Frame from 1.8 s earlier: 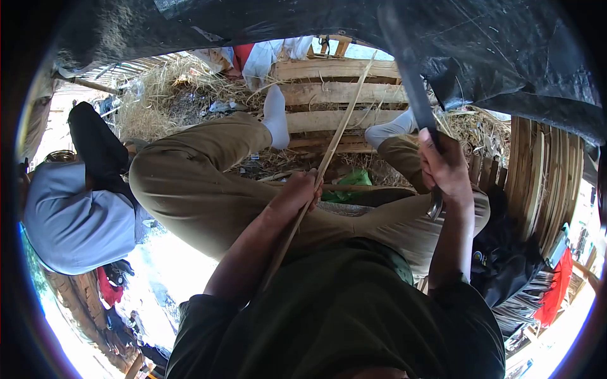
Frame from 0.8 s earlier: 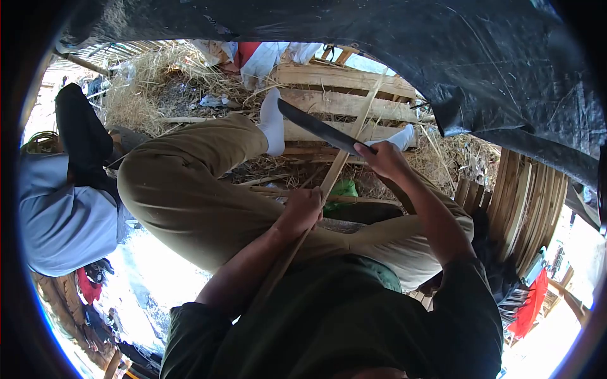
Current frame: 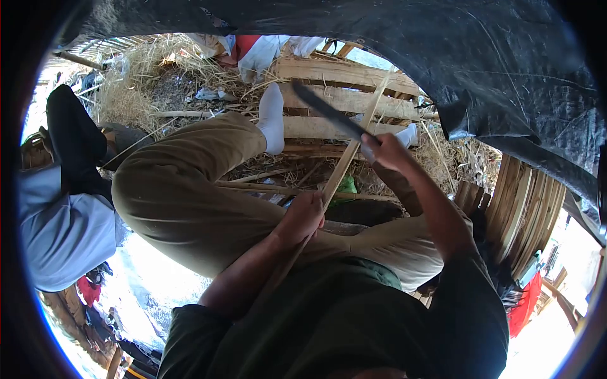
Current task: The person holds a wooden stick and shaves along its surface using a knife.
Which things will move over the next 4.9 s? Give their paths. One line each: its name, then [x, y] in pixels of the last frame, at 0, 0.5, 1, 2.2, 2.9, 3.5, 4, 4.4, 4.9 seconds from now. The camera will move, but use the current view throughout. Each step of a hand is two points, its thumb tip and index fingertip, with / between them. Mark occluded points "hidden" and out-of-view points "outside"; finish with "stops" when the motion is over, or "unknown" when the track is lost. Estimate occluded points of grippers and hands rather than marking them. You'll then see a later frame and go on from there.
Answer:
long knife with dark blade: [345, 124] [361, 122] [327, 151] [346, 136] [323, 166] [472, 167] [398, 156] [332, 177] [301, 186]
long thin wooden stick: [332, 185] [333, 184] [330, 189] [330, 193] [330, 196] [327, 194] [327, 195] [325, 198] [330, 195]
left hand: [321, 191]/[323, 216] [320, 191]/[322, 217] [320, 193]/[321, 217] [321, 196]/[324, 213] [323, 195]/[325, 216] [318, 193]/[322, 213] [318, 193]/[322, 212] [319, 193]/[322, 216] [327, 203]/[327, 214]
right hand: [363, 139]/[373, 152] [368, 145]/[376, 159] [351, 172]/[360, 177] [362, 162]/[364, 169] [341, 193]/[349, 216] [470, 183]/[446, 215] [414, 178]/[408, 197] [343, 220]/[352, 217] [325, 214]/[328, 230]

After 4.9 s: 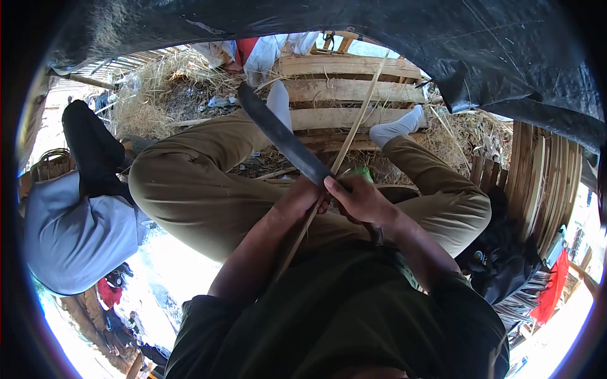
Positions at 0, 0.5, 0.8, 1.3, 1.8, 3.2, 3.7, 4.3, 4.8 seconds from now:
long knife with dark blade: [302, 158] [340, 137] [395, 106] [399, 116] [349, 102] [373, 86] [342, 117] [351, 105] [366, 92]
long thin wooden stick: [334, 171] [331, 175] [332, 173] [332, 173] [333, 170] [336, 157] [336, 157] [333, 159] [333, 162]
left hand: [331, 178]/[333, 189] [328, 179]/[335, 191] [326, 176]/[332, 187] [326, 178]/[331, 187] [327, 181]/[330, 188] [325, 166]/[328, 186] [326, 167]/[328, 189] [326, 178]/[326, 185] [324, 179]/[326, 183]
right hand: [325, 183]/[333, 202] [361, 176]/[364, 210] [407, 136]/[403, 163] [418, 134]/[409, 159] [363, 121]/[388, 119] [383, 96]/[394, 110] [371, 116]/[380, 127] [373, 120]/[381, 132] [377, 112]/[388, 123]

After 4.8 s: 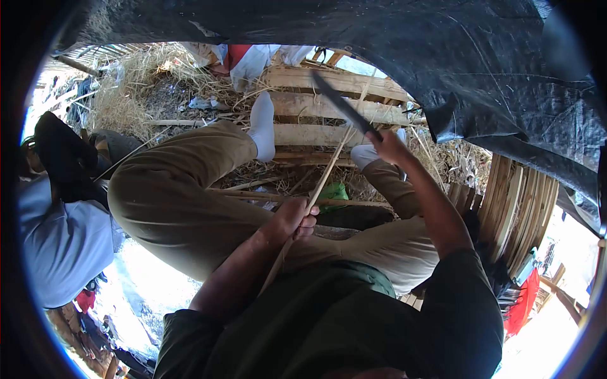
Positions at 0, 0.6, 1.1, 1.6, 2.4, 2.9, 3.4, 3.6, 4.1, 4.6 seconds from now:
long knife with dark blade: [355, 117] [335, 128] [354, 114] [332, 132] [353, 118] [338, 132] [333, 142] [360, 123] [333, 146] [322, 155]
left hand: [309, 206]/[310, 211] [309, 204]/[312, 213] [313, 202]/[313, 219] [312, 195]/[317, 215] [310, 195]/[313, 216] [310, 198]/[312, 218] [309, 197]/[312, 217] [309, 197]/[313, 217] [309, 202]/[312, 219] [307, 205]/[310, 227]
right hand: [364, 138]/[373, 149] [360, 150]/[367, 157] [369, 128]/[380, 133] [353, 140]/[366, 152] [362, 138]/[372, 154] [360, 149]/[369, 163] [353, 155]/[363, 163] [371, 140]/[380, 153] [355, 165]/[364, 175] [351, 169]/[359, 182]

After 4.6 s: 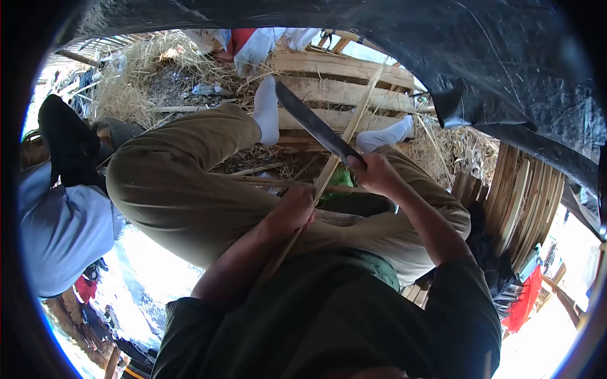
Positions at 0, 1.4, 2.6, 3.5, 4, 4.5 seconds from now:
long knife with dark blade: [327, 137] [331, 149] [407, 109] [347, 95] [333, 87] [333, 108]
long thin wooden stick: [322, 179] [326, 184] [331, 185] [320, 158] stops
left hand: [311, 188]/[314, 210] [317, 188]/[319, 206] [317, 186]/[323, 206] [311, 170]/[315, 181] [307, 168]/[313, 180] [306, 165]/[310, 189]
right hand: [358, 151]/[366, 166] [347, 173]/[358, 197] [406, 119]/[403, 143] [360, 109]/[370, 138] [346, 108]/[360, 132] [351, 119]/[360, 141]

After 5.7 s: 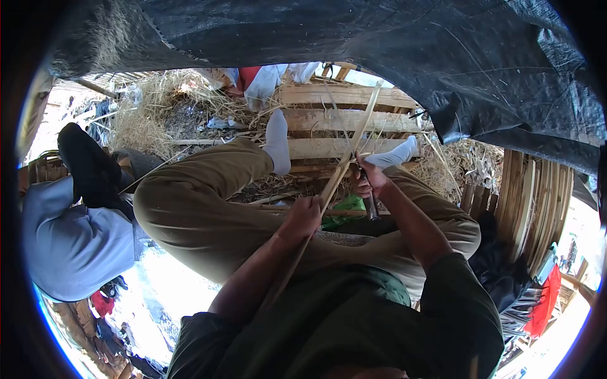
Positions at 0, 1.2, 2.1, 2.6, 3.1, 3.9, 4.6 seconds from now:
long knife with dark blade: [351, 147] [393, 199] [407, 198] [418, 166] [409, 158] [351, 162] [338, 192]
long thin wooden stick: [328, 191] [316, 191] [324, 178] [336, 172] [305, 197] [315, 217] [321, 230]
left hand: [318, 195]/[319, 216] [307, 195]/[313, 209] [326, 163]/[328, 176] [341, 161]/[336, 177] [289, 217]/[275, 234] [298, 269]/[287, 280] [330, 234]/[323, 244]
right hand: [360, 155]/[363, 177] [395, 213]/[417, 197] [415, 201]/[428, 210] [426, 178]/[431, 185] [401, 163]/[400, 177] [340, 168]/[343, 179] [329, 200]/[328, 211]

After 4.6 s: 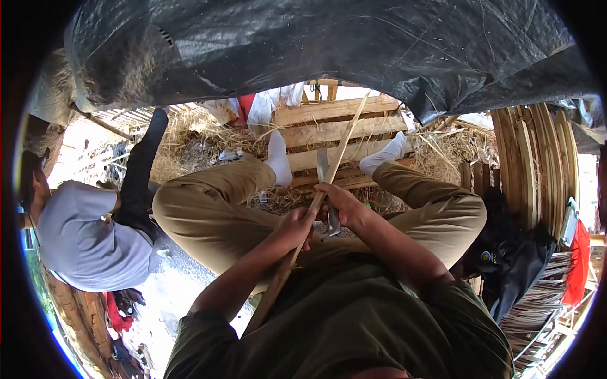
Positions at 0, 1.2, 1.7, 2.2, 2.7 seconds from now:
long knife with dark blade: [324, 176] [334, 198] [337, 194] [387, 166] [346, 137]
long thin wooden stick: [313, 210] [320, 233] [323, 230] [324, 222] [325, 203]
left hand: [318, 208]/[316, 222] [323, 234]/[327, 239] [328, 227]/[330, 234] [321, 214]/[326, 233] [319, 211]/[324, 228]
right hand: [318, 184]/[319, 195] [326, 207]/[326, 217] [332, 197]/[330, 208] [385, 177]/[382, 188] [359, 145]/[372, 152]

